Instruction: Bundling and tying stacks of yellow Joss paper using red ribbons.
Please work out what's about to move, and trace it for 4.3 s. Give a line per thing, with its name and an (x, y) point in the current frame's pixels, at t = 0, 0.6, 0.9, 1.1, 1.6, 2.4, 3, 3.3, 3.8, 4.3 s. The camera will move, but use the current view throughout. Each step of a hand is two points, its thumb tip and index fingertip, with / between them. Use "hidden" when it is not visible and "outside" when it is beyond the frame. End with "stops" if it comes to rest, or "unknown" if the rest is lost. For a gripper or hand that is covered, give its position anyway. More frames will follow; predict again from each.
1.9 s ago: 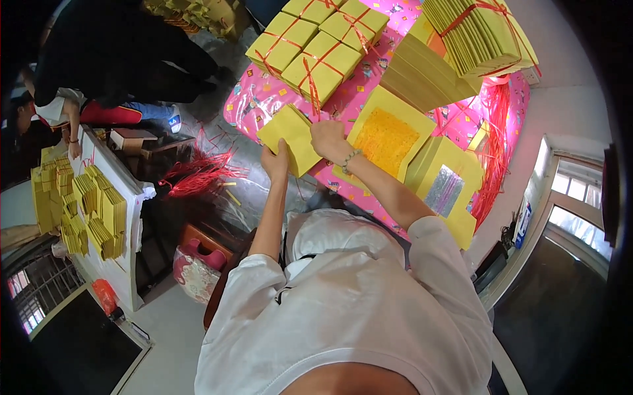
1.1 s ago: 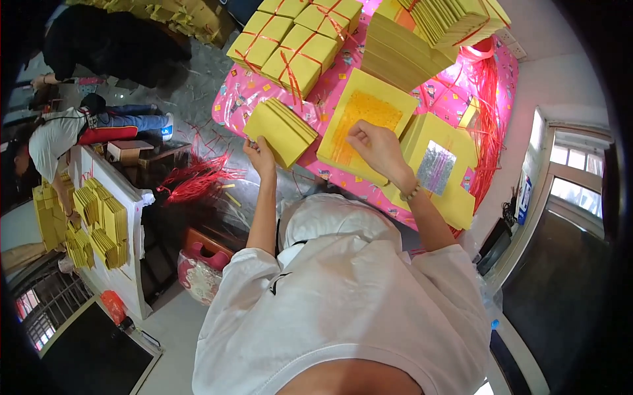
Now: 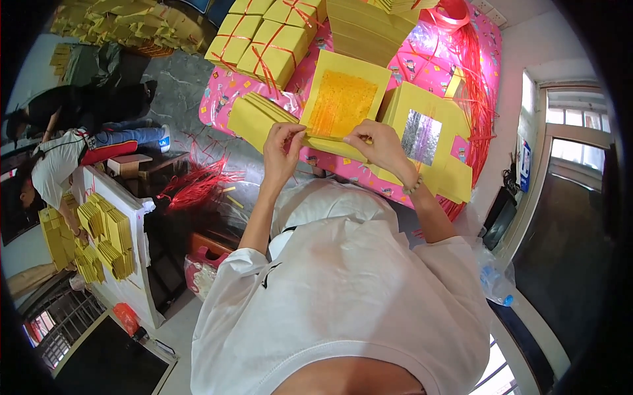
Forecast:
thin sheaf of yellow joss paper with gold foil: (343, 102) (346, 98) (349, 92) (351, 90) (362, 106) (365, 122) (368, 126) (368, 127) (389, 114) (390, 119)
left hand: (301, 132)/(302, 128) (318, 133)/(313, 121) (330, 127)/(332, 114) (327, 117)/(329, 106) (357, 125)/(362, 110) (359, 144)/(369, 121) (371, 140)/(377, 123) (378, 136)/(381, 120) (375, 115)/(366, 90) (381, 121)/(374, 90)
right hand: (349, 140)/(356, 138) (349, 135)/(356, 134) (354, 126)/(360, 123) (374, 111)/(391, 88) (386, 122)/(393, 83) (373, 141)/(391, 100) (377, 135)/(382, 107) (377, 133)/(379, 109) (397, 118)/(396, 100) (399, 125)/(412, 100)

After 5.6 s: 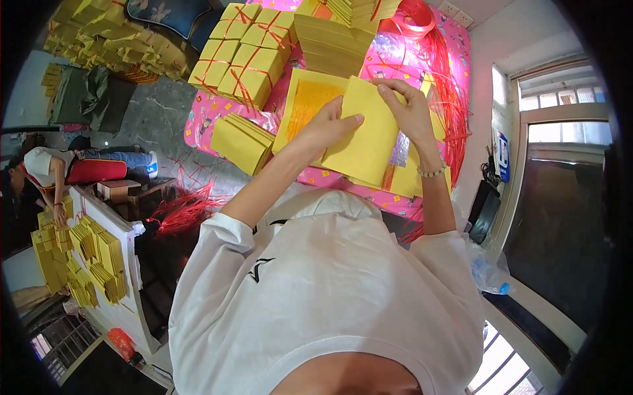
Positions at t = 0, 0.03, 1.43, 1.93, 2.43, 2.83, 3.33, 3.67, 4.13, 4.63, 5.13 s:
thin sheaf of yellow joss paper with gold foil: (364, 131) (364, 131) (359, 118) (353, 110) (348, 111) (338, 112) (343, 131) (340, 137) (321, 143) (276, 144) (235, 167)
left hand: (366, 117)/(367, 105) (366, 118)/(367, 104) (351, 104)/(357, 99) (344, 97)/(347, 89) (336, 99)/(335, 87) (327, 103)/(322, 88) (331, 122)/(326, 105) (326, 130)/(321, 113) (308, 134)/(302, 116) (261, 140)/(256, 126) (225, 172)/(222, 163)
right hand: (382, 89)/(377, 84) (382, 89)/(377, 83) (372, 94)/(365, 92) (369, 106)/(363, 104) (365, 124)/(358, 123) (361, 130)/(354, 131) (366, 113)/(359, 115) (367, 112)/(361, 112) (353, 111)/(345, 113) (304, 148)/(300, 148) (261, 169)/(275, 168)

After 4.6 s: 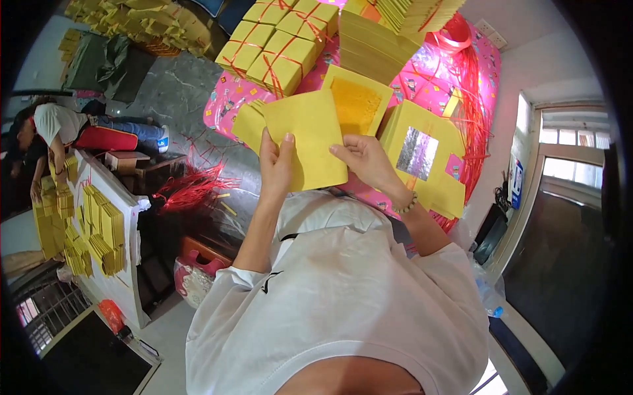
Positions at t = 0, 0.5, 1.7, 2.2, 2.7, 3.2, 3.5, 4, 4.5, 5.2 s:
stack of folded yellow joss paper: (249, 123) (249, 123) (249, 123) (250, 122) (235, 108) (259, 73) (290, 68) (363, 71) (442, 123) (468, 165)
thin sheaf of yellow joss paper with gold foil: (305, 140) (257, 156) (270, 140) (260, 149) hidden hidden hidden hidden hidden hidden
left hand: (291, 134)/(287, 119) (245, 159)/(243, 149) (259, 142)/(251, 150) (252, 146)/(260, 144) (230, 137)/(245, 131) (249, 94)/(267, 87) (270, 82)/(293, 80) (298, 79)/(333, 78) (342, 87)/(375, 92) (381, 109)/(394, 113)
right hand: (333, 148)/(328, 147) (286, 163)/(299, 163) (284, 131)/(289, 131) (270, 143)/(280, 145) (242, 129)/(265, 104) (260, 82)/(294, 65) (308, 63)/(321, 58) (380, 96)/(374, 80) (418, 117)/(410, 98) (436, 150)/(432, 125)

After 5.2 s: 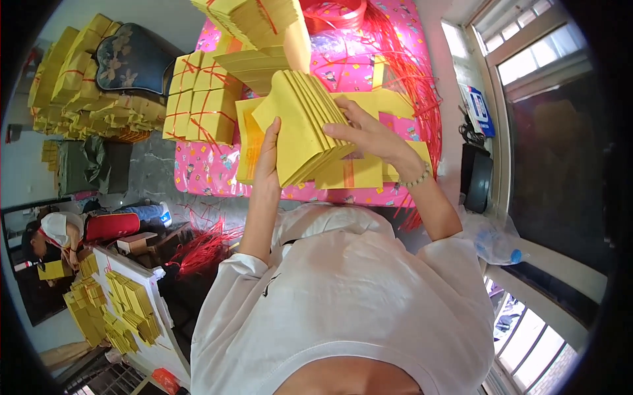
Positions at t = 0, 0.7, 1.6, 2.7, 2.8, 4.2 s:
stack of folded yellow joss paper: (305, 126) (331, 132) (339, 137) (291, 128) (289, 127) (305, 113)
smaller stack of folded yellow joss paper: (417, 158) (417, 158) (397, 156) (394, 119) (389, 122) (354, 142)
left hand: (277, 118)/(297, 114) (306, 118)/(319, 117) (322, 124)/(327, 123) (248, 122)/(275, 112) (244, 124)/(272, 113) (243, 118)/(263, 106)
right hand: (327, 126)/(332, 104) (411, 177)/(405, 180) (390, 160)/(391, 163) (411, 116)/(396, 113) (406, 118)/(391, 115) (359, 133)/(354, 135)

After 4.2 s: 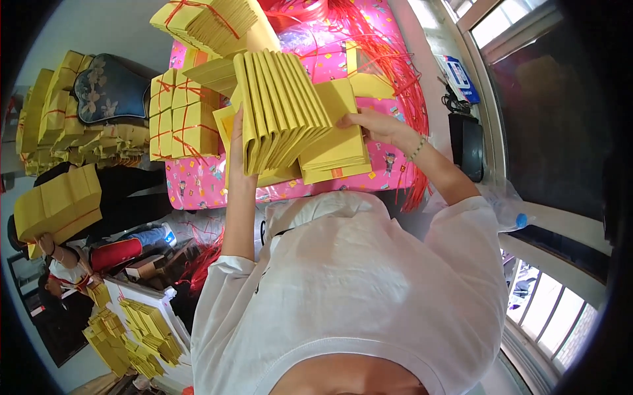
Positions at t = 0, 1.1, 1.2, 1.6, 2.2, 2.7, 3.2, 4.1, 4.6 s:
stack of folded yellow joss paper: (278, 111) (259, 98) (259, 99) (294, 112) (309, 95) (320, 103) (312, 102) (309, 97) (307, 113)
smaller stack of folded yellow joss paper: (333, 130) (342, 113) (343, 113) (342, 128) (339, 153) (356, 145) stops
left hand: (219, 126)/(236, 111) (227, 116)/(239, 99) (226, 117)/(240, 100) (254, 102)/(277, 96) (280, 86)/(296, 83) (315, 77)/(321, 76) (309, 57)/(311, 68) (243, 103)/(272, 92) (270, 116)/(273, 102)
right hand: (338, 121)/(335, 124) (331, 89)/(326, 100) (330, 91)/(325, 102) (337, 127)/(339, 117) (351, 121)/(347, 112) (368, 28)/(349, 48) (353, 66)/(342, 58) (342, 143)/(363, 118) (333, 161)/(353, 129)

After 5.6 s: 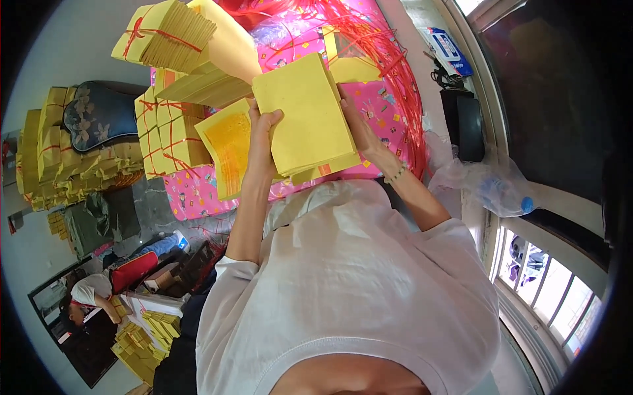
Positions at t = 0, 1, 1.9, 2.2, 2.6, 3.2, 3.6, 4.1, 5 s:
stack of folded yellow joss paper: (305, 115) (307, 112) (314, 104) stops
left hand: (279, 114)/(267, 96) (261, 126)/(280, 112) (271, 118)/(288, 105) (260, 112)/(279, 96) (262, 101)/(268, 83) unknown
right hand: (342, 102)/(336, 86) (345, 103)/(336, 90) (343, 101)/(335, 85) (356, 85)/(344, 73) (344, 100)/(341, 71) (352, 74)/(334, 61) (371, 77)/(355, 62) (328, 177)/(326, 171) (315, 173)/(313, 169)

